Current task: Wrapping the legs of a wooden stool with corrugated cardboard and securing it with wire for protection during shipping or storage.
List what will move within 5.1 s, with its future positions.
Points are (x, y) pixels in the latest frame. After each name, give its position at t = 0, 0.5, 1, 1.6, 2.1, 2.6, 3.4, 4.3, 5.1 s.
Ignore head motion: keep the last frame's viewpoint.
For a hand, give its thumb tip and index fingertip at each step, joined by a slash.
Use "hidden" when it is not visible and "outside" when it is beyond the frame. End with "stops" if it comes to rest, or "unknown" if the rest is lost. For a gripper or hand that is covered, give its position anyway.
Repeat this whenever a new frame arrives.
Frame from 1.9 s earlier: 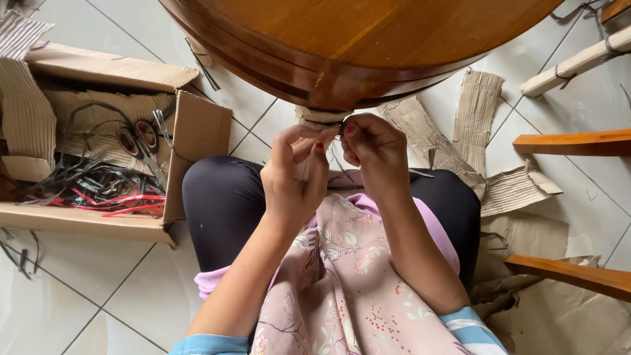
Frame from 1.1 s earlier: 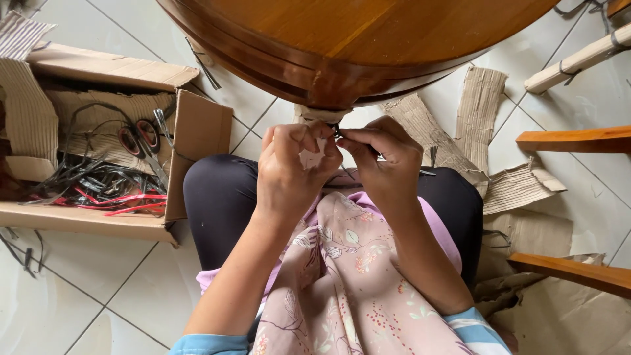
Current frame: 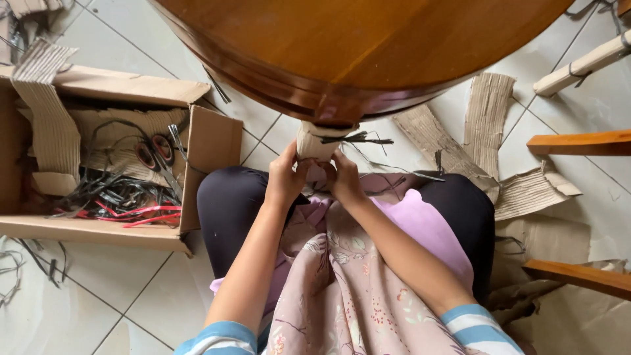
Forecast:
dark plastic tie strip: hidden hidden (321, 173) (345, 178) (338, 173) (344, 132) (355, 170) (309, 119) (329, 160)
left hand: (308, 161)/(300, 136) (310, 163)/(286, 136) (320, 200)/(312, 190) (320, 181)/(317, 180) (328, 178)/(321, 181) (298, 162)/(297, 160) (296, 122)/(293, 97) (311, 121)/(311, 114) (330, 163)/(327, 159)
right hand: (318, 162)/(319, 154) (337, 172)/(337, 156) (345, 181)/(333, 173) (386, 181)/(386, 171) (348, 172)/(347, 173) (391, 135)/(384, 137) (347, 131)/(352, 140) (345, 135)/(345, 142) (341, 167)/(342, 168)

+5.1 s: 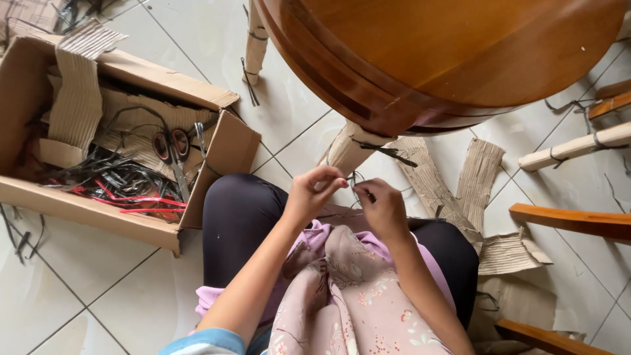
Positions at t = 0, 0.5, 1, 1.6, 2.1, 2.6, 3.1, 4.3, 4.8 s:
dark plastic tie strip: (346, 179) (353, 194) (355, 189) (340, 172) (348, 183) (360, 178) stops
left hand: (348, 181)/(345, 177) (355, 190)/(358, 187) (345, 185)/(356, 186) (342, 193)/(361, 198) (343, 171)/(349, 174) (350, 176)/(356, 175) (354, 179)/(361, 181) stops
right hand: (354, 188)/(354, 190) (353, 201)/(352, 202) (357, 197)/(356, 200) (345, 191)/(333, 190) (348, 192)/(350, 192) (362, 197)/(364, 197) (355, 195)/(352, 192) (355, 175)/(356, 172) (359, 173)/(363, 163)

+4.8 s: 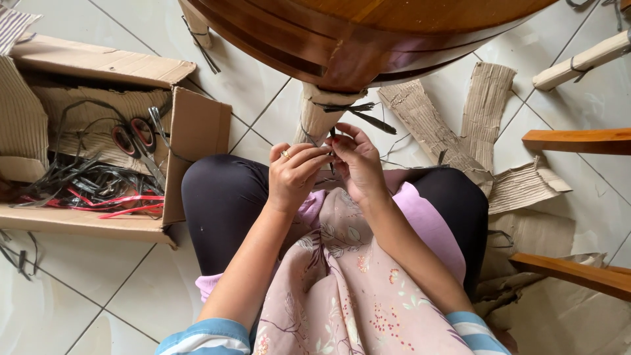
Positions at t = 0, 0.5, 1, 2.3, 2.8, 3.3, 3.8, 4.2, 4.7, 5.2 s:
dark plastic tie strip: (330, 144) (334, 145) (308, 138) (301, 135) (299, 132) (303, 142) (296, 146) stops
left hand: (324, 156)/(332, 158) (326, 157)/(330, 160) (286, 131)/(295, 137) (285, 114)/(295, 119) (303, 134)/(298, 125) (299, 140)/(299, 141) (295, 137)/(298, 146) stops
right hand: (335, 140)/(339, 126) (334, 147)/(341, 133) (324, 157)/(325, 164) (300, 151)/(301, 169) (308, 139)/(308, 165) (309, 161)/(316, 185) (292, 164)/(298, 179) (288, 175)/(296, 185) (281, 175)/(288, 186) (306, 152)/(298, 147)

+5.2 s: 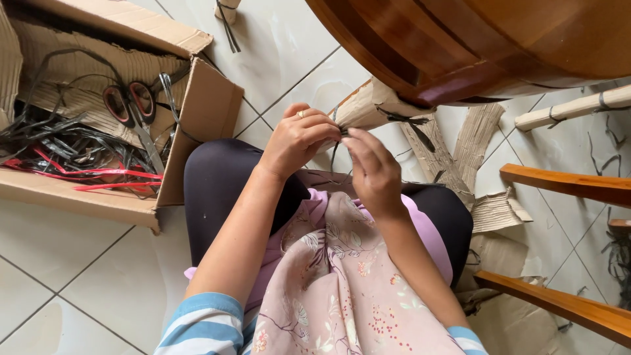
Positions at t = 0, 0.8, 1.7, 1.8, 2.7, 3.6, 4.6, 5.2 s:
dark plastic tie strip: (341, 133) (336, 133) (335, 122) (335, 122) (335, 127) (334, 130) (358, 128) (358, 128)
left hand: (340, 130)/(335, 137) (334, 135)/(332, 101) (332, 136)/(325, 112) (330, 136)/(319, 120) (330, 139)/(313, 109) (325, 140)/(303, 119) (325, 143)/(325, 118) (331, 153)/(327, 127)
right hand: (349, 145)/(344, 138) (340, 137)/(336, 137) (340, 134)/(337, 132) (340, 134)/(338, 131) (337, 132)/(336, 135) (334, 136)/(343, 148) (327, 143)/(337, 136) (335, 154)/(346, 151)

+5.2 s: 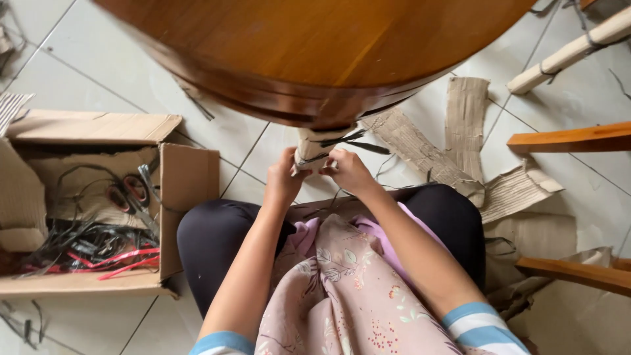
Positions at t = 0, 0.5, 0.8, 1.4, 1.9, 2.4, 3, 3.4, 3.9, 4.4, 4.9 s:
thin dark plastic tie strip: hidden (339, 160) (339, 160) (340, 150) (336, 192) (325, 178) (363, 149) (371, 133) (346, 164) (308, 165) (317, 167)
left hand: (310, 172)/(300, 150) (326, 211)/(327, 194) (329, 209)/(335, 203) (336, 224)/(341, 216) (332, 189)/(339, 185) (317, 176)/(319, 191) (282, 163)/(292, 176) (291, 168)/(292, 166) (284, 147)/(267, 116) (285, 168)/(285, 168) (319, 170)/(317, 171)
right hand: (317, 172)/(327, 166) (374, 189)/(372, 180) (351, 188)/(351, 180) (336, 172)/(337, 170) (329, 217)/(335, 216) (334, 185)/(330, 181) (398, 153)/(396, 151) (398, 140)/(390, 142) (327, 127)/(324, 124) (319, 146)/(324, 159) (323, 177)/(326, 179)

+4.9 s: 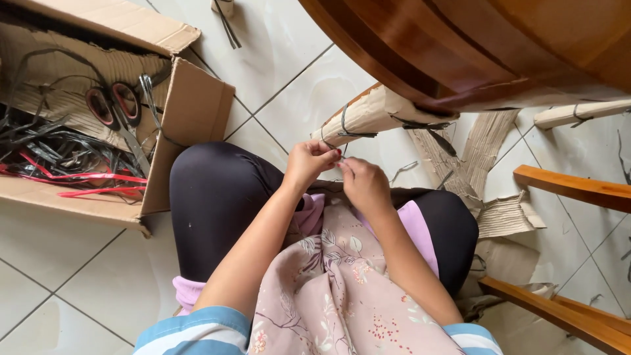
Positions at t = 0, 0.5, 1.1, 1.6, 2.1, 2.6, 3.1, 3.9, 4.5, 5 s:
left hand: (338, 154)/(333, 154) (333, 153)/(331, 148) (328, 156)/(328, 158) (325, 153)/(326, 161) (322, 135)/(321, 146) (325, 132)/(321, 146) (329, 141)/(322, 150) (330, 120)/(336, 130) (339, 128)/(331, 148) (322, 102)/(327, 123)
right hand: (344, 165)/(343, 166) (328, 164)/(330, 163) (333, 150)/(337, 147) (336, 164)/(327, 156) (340, 154)/(336, 151) (357, 155)/(344, 146) (329, 176)/(322, 170) (338, 171)/(332, 181) (336, 175)/(327, 176) (343, 177)/(333, 178)

